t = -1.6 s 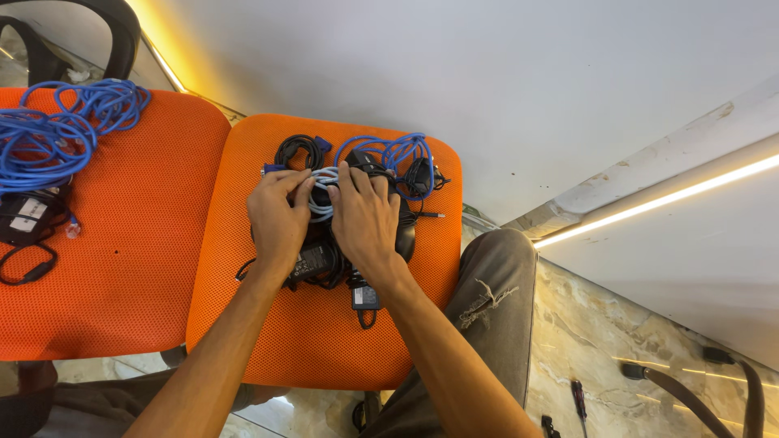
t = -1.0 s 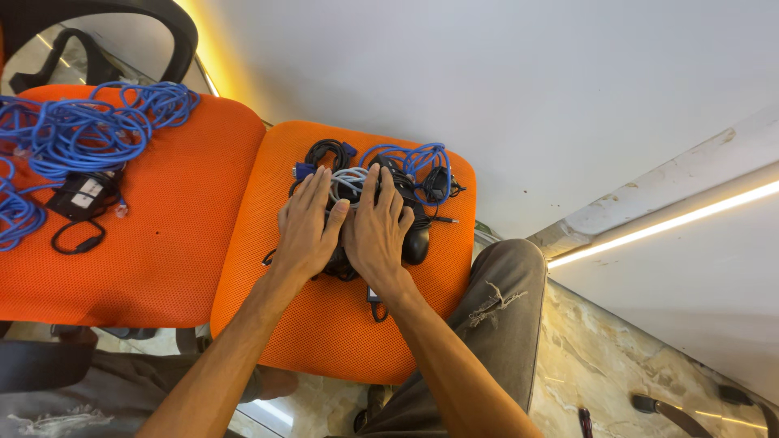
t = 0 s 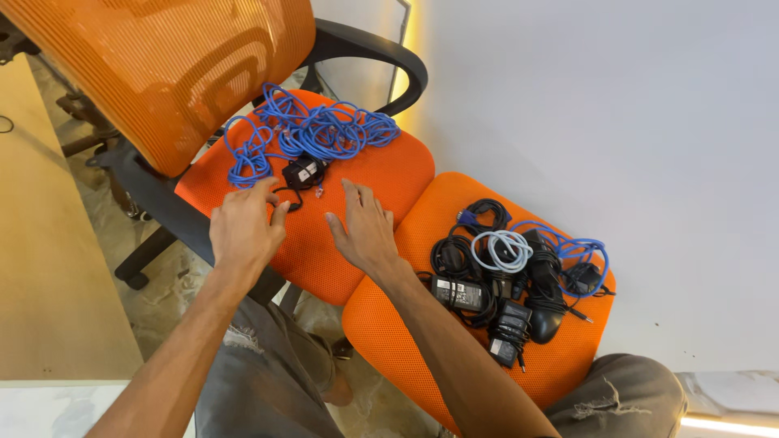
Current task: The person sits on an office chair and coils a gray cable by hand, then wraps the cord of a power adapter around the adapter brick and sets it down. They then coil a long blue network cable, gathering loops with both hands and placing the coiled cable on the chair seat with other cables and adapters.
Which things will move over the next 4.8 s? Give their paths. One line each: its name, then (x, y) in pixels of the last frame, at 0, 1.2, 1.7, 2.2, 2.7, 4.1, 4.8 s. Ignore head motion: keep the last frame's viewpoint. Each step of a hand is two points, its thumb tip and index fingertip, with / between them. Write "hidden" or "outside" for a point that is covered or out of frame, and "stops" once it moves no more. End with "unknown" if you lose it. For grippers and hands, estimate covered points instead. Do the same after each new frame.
black power adapter with cord and white label: (306, 172) (321, 164) (312, 210) (388, 229) (435, 238) (428, 249) (382, 194)
left hand: (285, 208)/(273, 183) (284, 208)/(269, 212) (279, 191)/(263, 196) (348, 220)/(352, 205) (443, 269)/(426, 248) (432, 292)/(427, 234) (377, 193)/(374, 212)
right hand: (328, 218)/(348, 178) (321, 190)/(312, 177) (298, 223)/(306, 196) (388, 224)/(396, 214) (453, 237)/(466, 206) (458, 244)/(449, 236) (537, 223)/(524, 248)

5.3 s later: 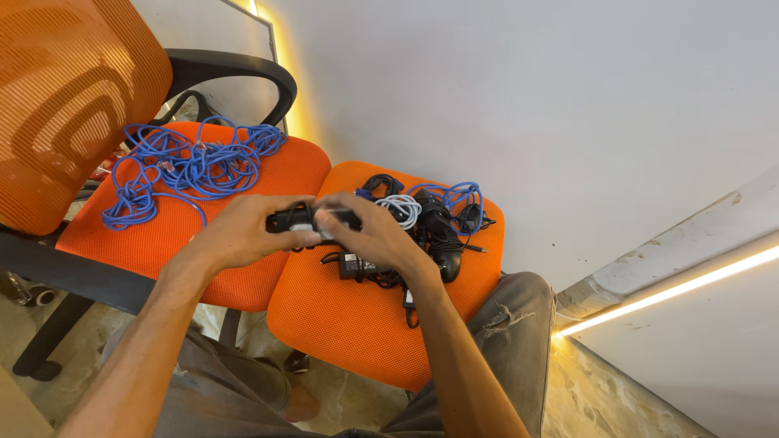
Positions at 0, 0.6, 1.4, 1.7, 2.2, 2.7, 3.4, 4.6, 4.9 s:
black power adapter with cord and white label: (309, 221) (306, 217) (262, 250) (264, 235) (311, 225) (335, 226) (340, 250) (400, 196) (402, 192)
left hand: (316, 238)/(313, 209) (293, 178)/(310, 187) (280, 247)/(308, 212) (290, 215)/(275, 215) (311, 192)/(305, 196) (214, 176)/(225, 174) (295, 174)/(308, 183) (328, 202)/(336, 233) (302, 180)/(306, 198)
right hand: (321, 217)/(321, 207) (312, 202)/(313, 197) (429, 158)/(425, 164) (394, 184)/(409, 177) (298, 244)/(314, 214) (325, 240)/(329, 228) (321, 263)/(317, 216) (395, 168)/(408, 148) (392, 164)/(403, 147)

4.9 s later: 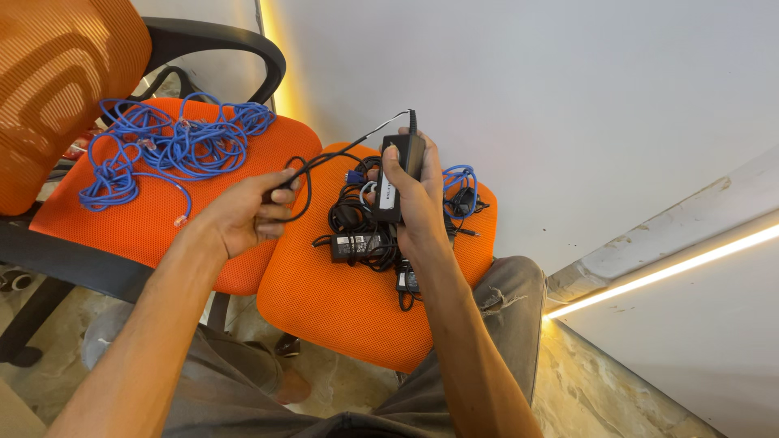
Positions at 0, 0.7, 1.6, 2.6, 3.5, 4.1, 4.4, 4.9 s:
black power adapter with cord and white label: (397, 178) (469, 173) (356, 236) (445, 219) (452, 163) (407, 205) (378, 224) (348, 227)
left hand: (293, 164)/(297, 183) (205, 157)/(194, 179) (305, 125)/(311, 144) (305, 143)/(324, 158) (366, 207)/(377, 205) (171, 110)/(142, 135) (322, 186)/(323, 189) (363, 231)/(359, 206)
right hand: (389, 148)/(399, 131) (488, 138)/(486, 143) (320, 207)/(318, 187) (418, 177)/(403, 148) (477, 84)/(444, 86) (428, 134)/(389, 161) (384, 154)/(358, 187) (401, 169)/(375, 187)

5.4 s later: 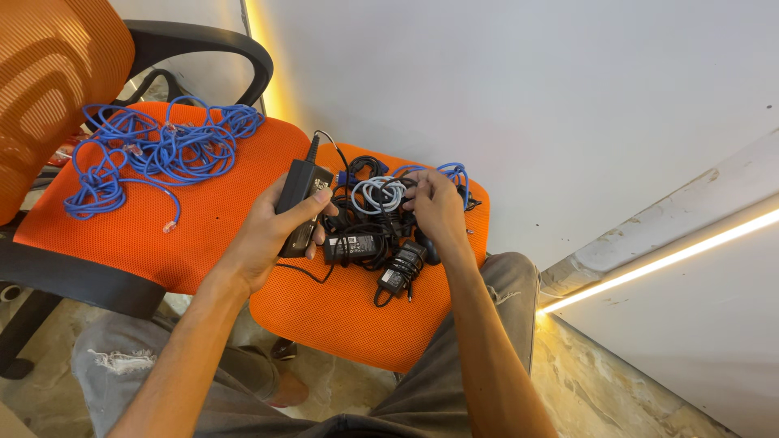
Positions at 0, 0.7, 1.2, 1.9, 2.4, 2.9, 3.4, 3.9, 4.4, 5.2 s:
black power adapter with cord and white label: (303, 206) (287, 191) (297, 208) (318, 222) (331, 225) (340, 174) (318, 172) (324, 214) (349, 219) (314, 159)
left hand: (324, 193)/(326, 189) (312, 173)/(312, 175) (303, 162)/(304, 176) (303, 187)/(303, 196) (301, 196)/(321, 200) (307, 167)/(321, 159) (307, 176)/(298, 152) (311, 213)/(314, 191) (307, 202)/(327, 187) (299, 165)/(288, 139)
right hand: (421, 177)/(408, 176) (354, 171)/(338, 175) (313, 189)/(323, 194) (314, 205)/(331, 210) (349, 172)/(344, 184) (330, 198)/(321, 199) (313, 208)/(303, 220) (324, 187)/(338, 192) (347, 168)/(338, 183) (310, 192)/(298, 203)

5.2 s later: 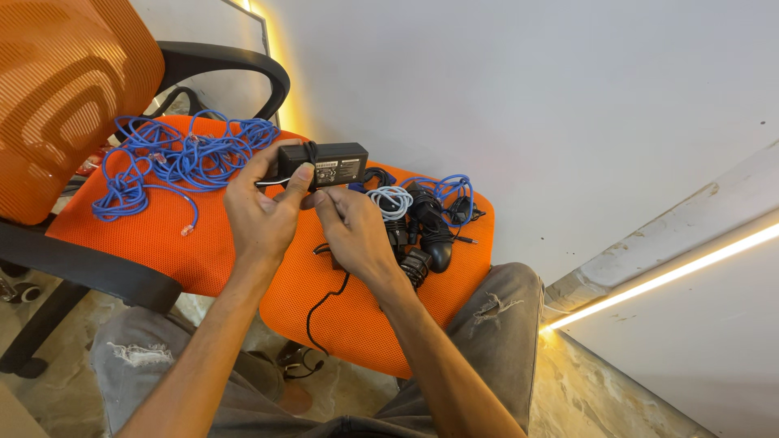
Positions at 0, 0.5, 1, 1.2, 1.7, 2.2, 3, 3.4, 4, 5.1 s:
black power adapter with cord and white label: (323, 164) (316, 168) (355, 210) (343, 201) (325, 167) (349, 189) (331, 150) (331, 139) (325, 135) (337, 205)
left hand: (308, 169)/(300, 146) (304, 172)/(293, 149) (321, 195)/(332, 181) (302, 185)/(321, 174) (283, 157)/(301, 159) (305, 167)/(318, 177) (291, 132)/(304, 144) (299, 127)/(307, 136) (301, 123)/(293, 109) (297, 181)/(311, 169)
right hand: (318, 195)/(306, 206) (327, 190)/(327, 209) (358, 158)/(368, 160) (348, 164)/(348, 186) (330, 190)/(324, 189) (333, 129)/(339, 146) (328, 168)/(326, 165) (332, 170)/(322, 187) (320, 168)/(319, 199) (325, 142)/(331, 154)

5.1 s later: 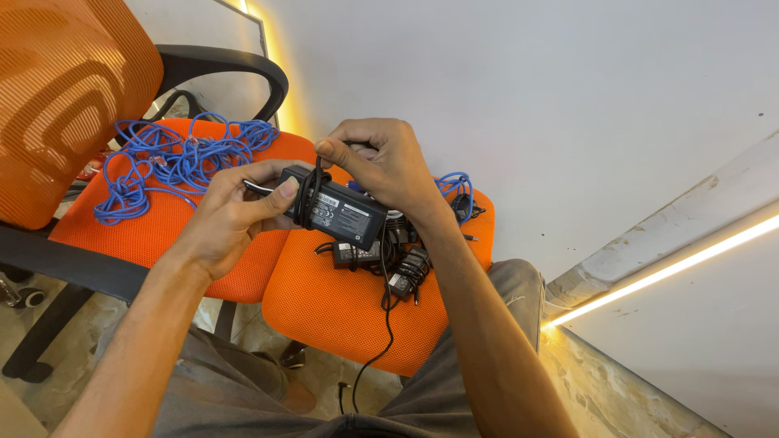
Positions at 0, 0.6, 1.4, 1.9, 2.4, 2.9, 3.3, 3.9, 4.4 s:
black power adapter with cord and white label: (333, 208) (315, 164) (312, 170) (297, 175) (271, 184) (268, 207) (295, 231) (294, 190) (291, 184)
left hand: (293, 185)/(307, 173) (260, 153)/(282, 152) (284, 176)/(276, 154) (259, 148)/(281, 161) (229, 170)/(252, 185) (257, 165)/(267, 188) (275, 165)/(296, 190) (241, 158)/(259, 169) (232, 149)/(251, 152)
right hand: (320, 146)/(327, 158) (319, 187)/(310, 181) (320, 178)/(314, 219) (297, 180)/(286, 221) (271, 214)/(276, 241) (265, 200)/(280, 197) (304, 160)/(300, 166) (308, 217)/(313, 217) (283, 202)/(276, 221)

